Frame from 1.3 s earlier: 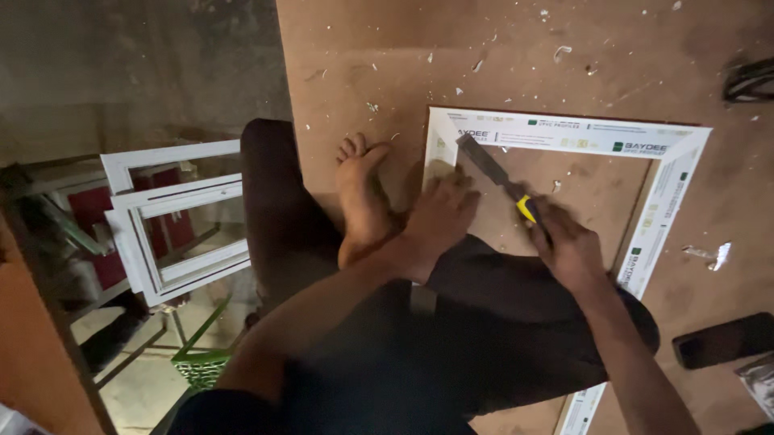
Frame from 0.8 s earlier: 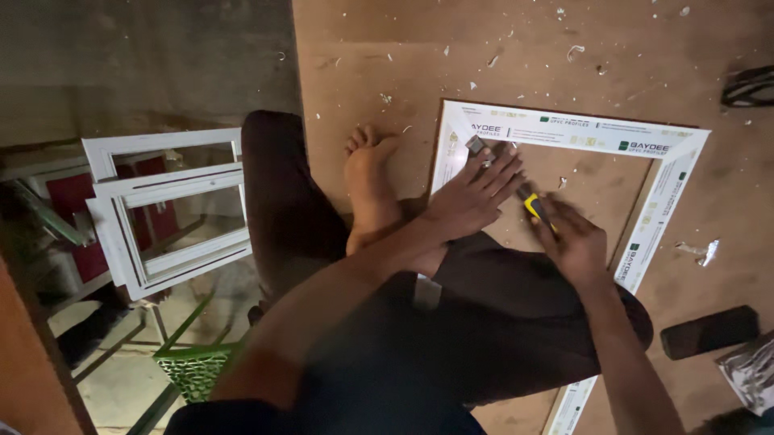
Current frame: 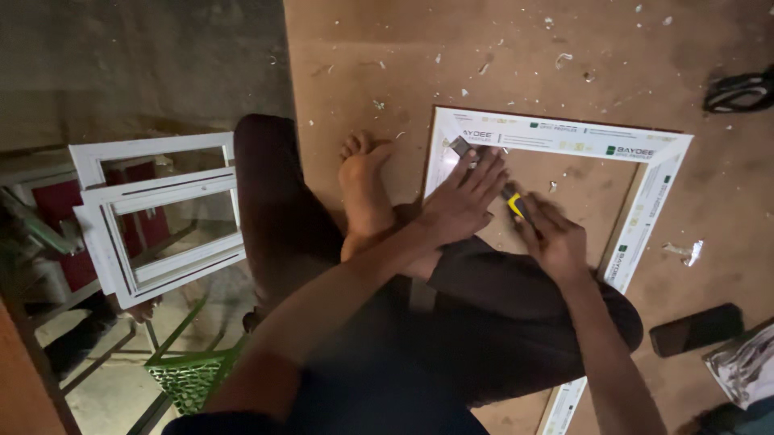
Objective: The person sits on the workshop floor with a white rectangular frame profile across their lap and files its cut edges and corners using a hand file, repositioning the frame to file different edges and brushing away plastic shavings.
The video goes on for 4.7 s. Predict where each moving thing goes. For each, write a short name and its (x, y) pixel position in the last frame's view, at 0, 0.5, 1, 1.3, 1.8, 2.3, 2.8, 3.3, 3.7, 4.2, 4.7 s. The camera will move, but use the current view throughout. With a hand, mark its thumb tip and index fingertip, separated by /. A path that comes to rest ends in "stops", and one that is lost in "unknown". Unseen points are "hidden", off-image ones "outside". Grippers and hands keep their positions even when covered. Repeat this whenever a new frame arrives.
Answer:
flat metal file with yellow and black handle: (501, 185) (497, 186) (494, 186) (497, 194) (484, 178) (490, 186) (481, 177) (482, 183) (481, 180) (474, 174) (507, 188)
left hand: (488, 216)/(505, 173) (487, 216)/(501, 173) (482, 213)/(491, 171) (480, 214)/(500, 174) (477, 209)/(491, 166) (478, 209)/(495, 166) (481, 208)/(487, 162) (477, 208)/(487, 164) (477, 201)/(484, 160) (476, 201)/(483, 158) (492, 197)/(515, 167)
right hand: (521, 222)/(526, 196) (519, 222)/(523, 197) (506, 216)/(510, 193) (510, 222)/(515, 199) (503, 217)/(509, 193) (502, 218)/(509, 191) (496, 215)/(504, 190) (494, 216)/(502, 191) (492, 213)/(500, 189) (491, 212)/(497, 189) (522, 213)/(528, 187)

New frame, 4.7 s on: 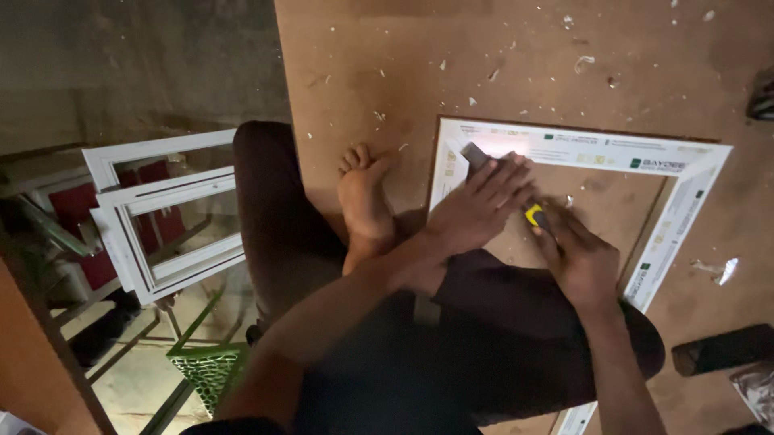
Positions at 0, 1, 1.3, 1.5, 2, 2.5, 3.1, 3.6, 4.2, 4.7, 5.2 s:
flat metal file with yellow and black handle: (519, 199) (510, 187) (512, 193) (556, 201) (536, 216) (543, 203) (542, 196) (538, 193) (535, 188) (530, 185) (561, 158)
left hand: (502, 207)/(528, 177) (496, 200)/(512, 162) (495, 206)/(514, 167) (472, 185)/(464, 139) (469, 138)/(450, 129) (443, 113)/(440, 108) (427, 98)/(421, 93) (415, 30)/outside (419, 28)/outside (420, 30)/outside (420, 24)/outside
right hand: (534, 227)/(541, 200) (522, 212)/(530, 188) (528, 221)/(537, 198) (569, 237)/(582, 219) (559, 246)/(570, 224) (566, 228)/(577, 206) (563, 220)/(573, 195) (560, 217)/(570, 194) (555, 214)/(567, 194) (549, 212)/(562, 194) (572, 193)/(588, 176)

